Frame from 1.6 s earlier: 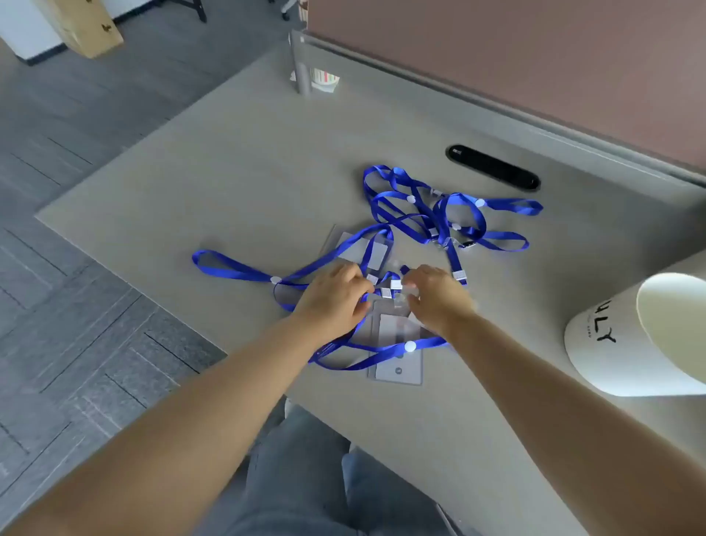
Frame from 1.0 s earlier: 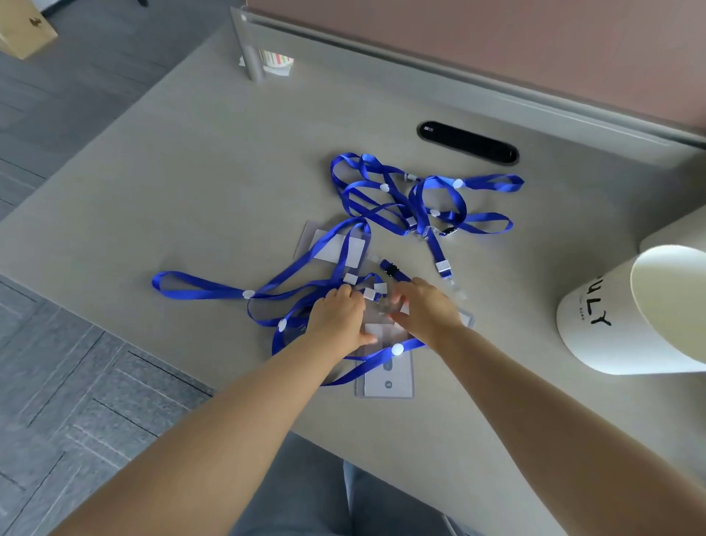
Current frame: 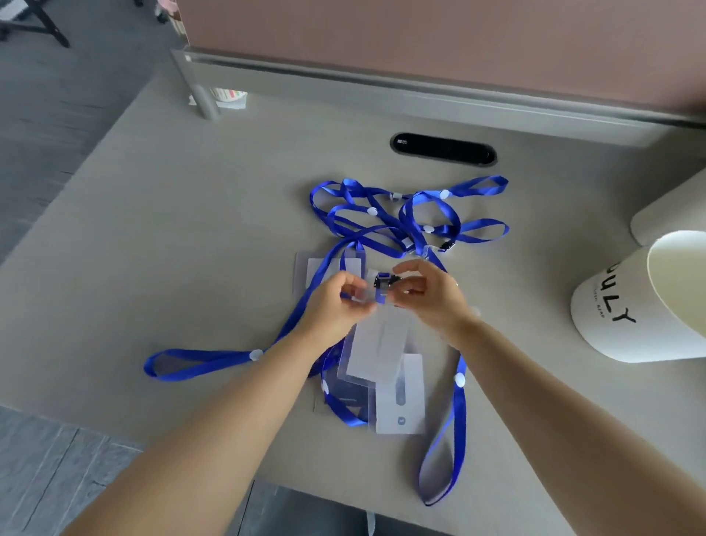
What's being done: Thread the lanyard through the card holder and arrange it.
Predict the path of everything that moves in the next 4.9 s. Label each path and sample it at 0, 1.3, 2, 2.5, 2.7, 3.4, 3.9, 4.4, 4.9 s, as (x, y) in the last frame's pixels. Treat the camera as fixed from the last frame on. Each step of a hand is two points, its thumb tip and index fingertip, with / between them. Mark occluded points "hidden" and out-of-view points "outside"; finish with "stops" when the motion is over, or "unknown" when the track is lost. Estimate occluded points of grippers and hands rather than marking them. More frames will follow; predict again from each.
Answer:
clear card holder with white card: (377, 343) (347, 330) (329, 310) (327, 303) (327, 298) (335, 312) (321, 308) (333, 302) (342, 329)
blue lanyard with white clip: (334, 392) (342, 418) (346, 426) (348, 423) (351, 420) (351, 418) (349, 424) (349, 432) (352, 437)
left hand: (376, 302)/(368, 286) (371, 313)/(365, 294) (378, 315)/(380, 306) (370, 308)/(376, 304) (368, 309)/(373, 301) (365, 307)/(374, 316) (368, 312)/(360, 319) (360, 307)/(358, 315) (345, 293)/(343, 288)
right hand: (388, 297)/(392, 276) (383, 302)/(381, 312) (383, 314)/(373, 312) (383, 312)/(372, 310) (381, 312)/(370, 308) (378, 310)/(369, 308) (374, 311)/(364, 310) (376, 310)/(368, 318) (381, 302)/(376, 309)

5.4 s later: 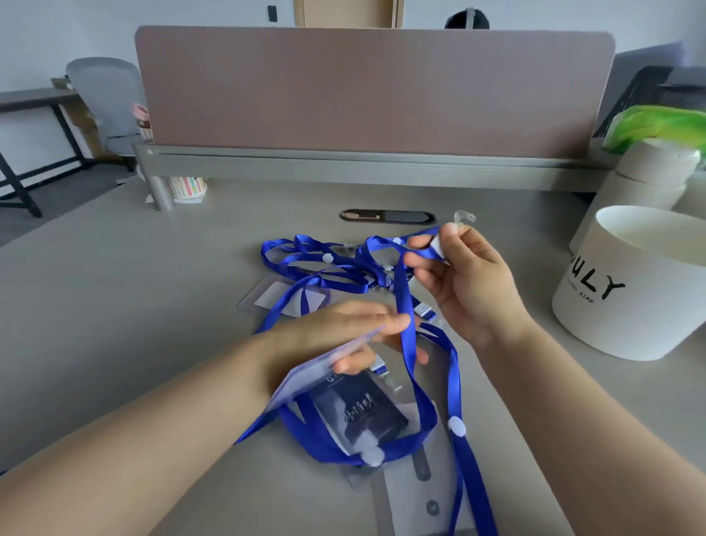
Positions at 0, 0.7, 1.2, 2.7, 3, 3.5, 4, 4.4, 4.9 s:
clear card holder with white card: (320, 368) (345, 277) (445, 303) (461, 299) (350, 290) (325, 314) (338, 344) (341, 335) (304, 336)
blue lanyard with white clip: (408, 365) (430, 290) (544, 244) hidden hidden hidden hidden hidden hidden
blue lanyard with white clip and round slider: (381, 263) (381, 263) (381, 263) (381, 263) (381, 263) (391, 262) (404, 246) (412, 241) (386, 269)
left hand: (408, 318)/(421, 329) (396, 201)/(416, 221) (488, 241)/(486, 243) (498, 219)/(475, 251) (375, 216)/(347, 248) (351, 253)/(321, 271) (397, 294)/(396, 298) (384, 285)/(375, 280) (344, 273)/(339, 273)
right hand: (447, 224)/(433, 234) (429, 302)/(423, 268) (590, 229)/(609, 222) (620, 200)/(596, 193) (453, 266)/(437, 264) (401, 290)/(416, 303) (394, 252)/(408, 256) (396, 242)/(419, 244) (355, 289)/(346, 284)

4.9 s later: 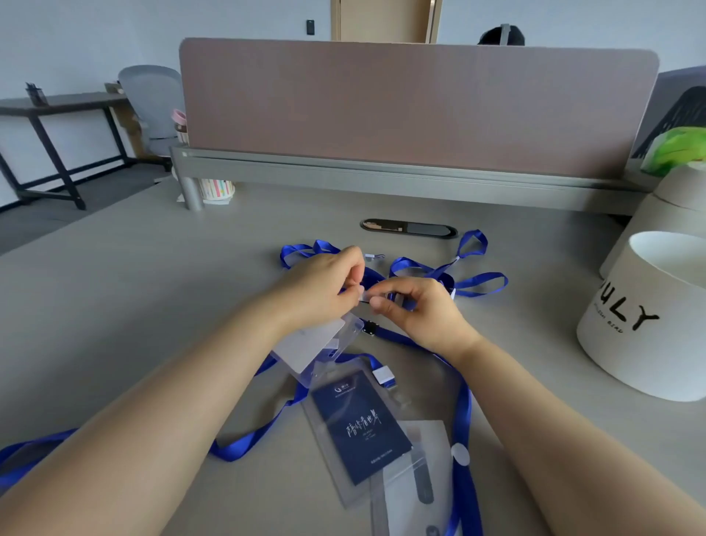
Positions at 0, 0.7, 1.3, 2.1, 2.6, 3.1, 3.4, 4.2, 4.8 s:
clear card holder with white card: (314, 343) (292, 337) (295, 330) (295, 338) (295, 333) (295, 328) (295, 325) (301, 323) (300, 319)
blue lanyard with white clip and round slider: (403, 282) (360, 295) (339, 303) (337, 302) (332, 308) (328, 307) (330, 308) (324, 308) (326, 302)
left hand: (360, 283)/(354, 283) (310, 288)/(297, 305) (328, 351)/(307, 311) (327, 335)/(305, 315) (328, 329)/(311, 292) (328, 322)/(321, 320) (323, 323)/(321, 323) (321, 329)/(318, 335) (323, 324)/(321, 328)
right hand: (369, 299)/(361, 294) (328, 325)/(322, 332) (340, 320)/(332, 329) (337, 326)/(328, 321) (330, 335)/(328, 312) (330, 322)/(326, 314) (332, 328)/(329, 313) (333, 330)/(342, 306) (331, 328)/(332, 313)

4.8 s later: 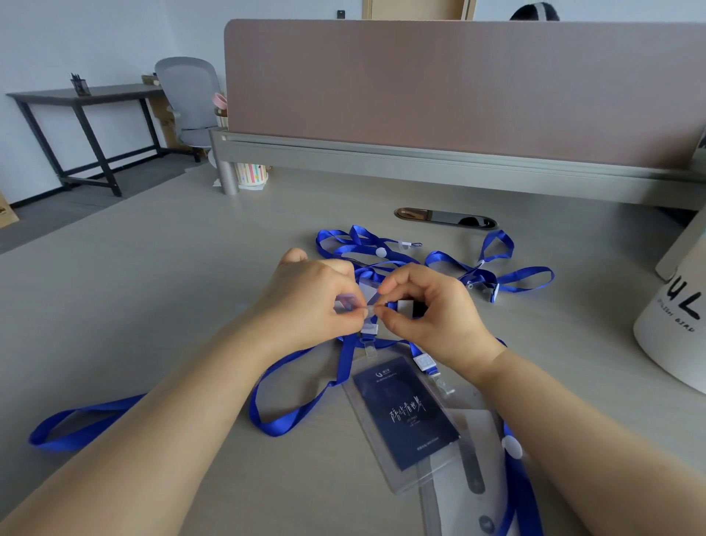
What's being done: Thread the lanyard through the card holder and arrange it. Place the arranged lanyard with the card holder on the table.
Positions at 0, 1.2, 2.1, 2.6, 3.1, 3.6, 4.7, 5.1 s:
clear card holder with white card: (351, 296) (192, 308) outside outside outside outside stops
blue lanyard with white clip and round slider: (392, 274) (344, 243) outside (4, 259) outside (65, 228) (91, 240) (135, 222)
left hand: (371, 304)/(365, 310) (273, 253)/(277, 241) outside outside outside (36, 287)/(46, 267) (40, 272)/(68, 254) (125, 242)/(139, 247)
right hand: (375, 311)/(379, 294) (337, 220)/(349, 243) (25, 290)/(59, 286) (59, 250)/(41, 253) (95, 164)/(72, 165) (149, 202)/(136, 199) (142, 227)/(146, 231) (184, 222)/(170, 225)

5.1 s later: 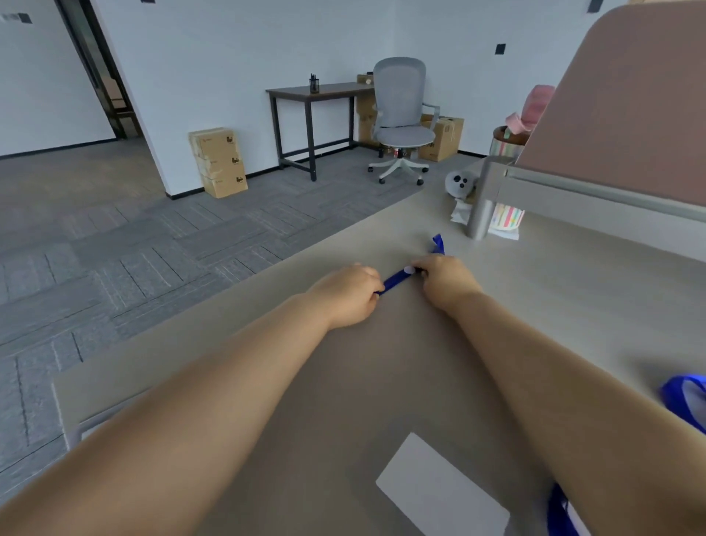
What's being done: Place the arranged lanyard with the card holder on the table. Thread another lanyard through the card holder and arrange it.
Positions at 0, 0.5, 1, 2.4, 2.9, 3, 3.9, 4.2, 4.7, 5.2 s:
clear card holder with white card: (108, 423) (108, 423) (108, 423) (108, 423) (110, 424) (117, 418) (134, 414) (134, 414) (134, 414) hidden
blue lanyard with white clip and round slider: (397, 279) (405, 273) (409, 266) (352, 295) (343, 283) (339, 279) (341, 252) stops
clear card holder with white card: (441, 492) (441, 492) (441, 492) (441, 492) (441, 492) (441, 492) (441, 492) (470, 487) (557, 530) outside
left hand: (372, 291)/(378, 294) (392, 275)/(395, 270) (391, 276)/(402, 272) (265, 347)/(260, 341) (188, 361)/(181, 355) (187, 356)/(180, 353) (347, 415)/(346, 406) outside/(490, 483) outside/(592, 503) outside
right hand: (430, 274)/(409, 270) (431, 266)/(417, 269) (429, 270)/(405, 262) (349, 318)/(334, 308) (306, 321)/(311, 299) (303, 314)/(308, 294) (423, 367)/(410, 360) (565, 489)/(546, 468) outside outside

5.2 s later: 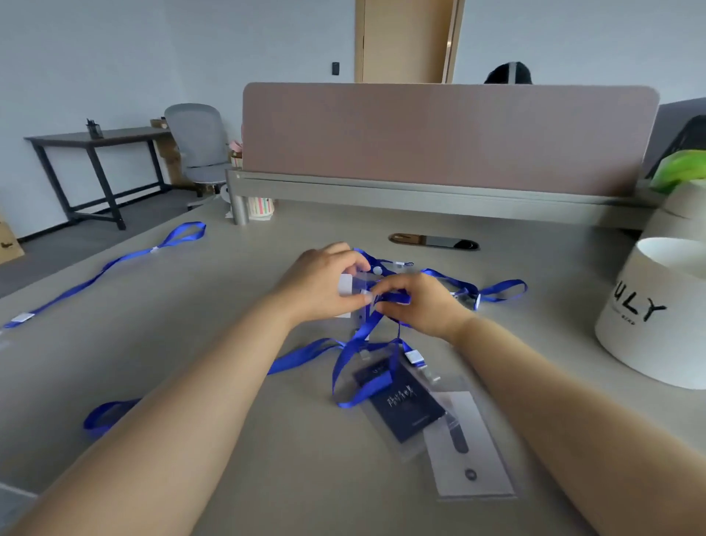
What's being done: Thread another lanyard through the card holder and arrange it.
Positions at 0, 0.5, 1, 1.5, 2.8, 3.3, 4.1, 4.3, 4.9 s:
clear card holder with white card: (347, 294) (387, 293) (380, 310) (390, 308) (380, 286) (377, 288) (393, 292) (385, 300) (363, 301)
blue lanyard with black buckle: (362, 354) (443, 354) (436, 374) (443, 374) (440, 385) (439, 387) (444, 388) (448, 390) (468, 368)
left hand: (372, 294)/(368, 268) (416, 290)/(417, 241) (412, 318)/(411, 279) (402, 302)/(393, 306) (409, 305)/(416, 308) (400, 306)/(413, 312) (389, 300)/(399, 303) (398, 308)/(404, 259) (353, 259)/(358, 278)
right hand: (377, 304)/(369, 298) (429, 294)/(422, 302) (414, 315)/(412, 318) (416, 308)/(416, 307) (419, 309)/(407, 310) (418, 310)/(405, 306) (419, 307)/(406, 307) (419, 307)/(409, 311) (433, 283)/(428, 285)

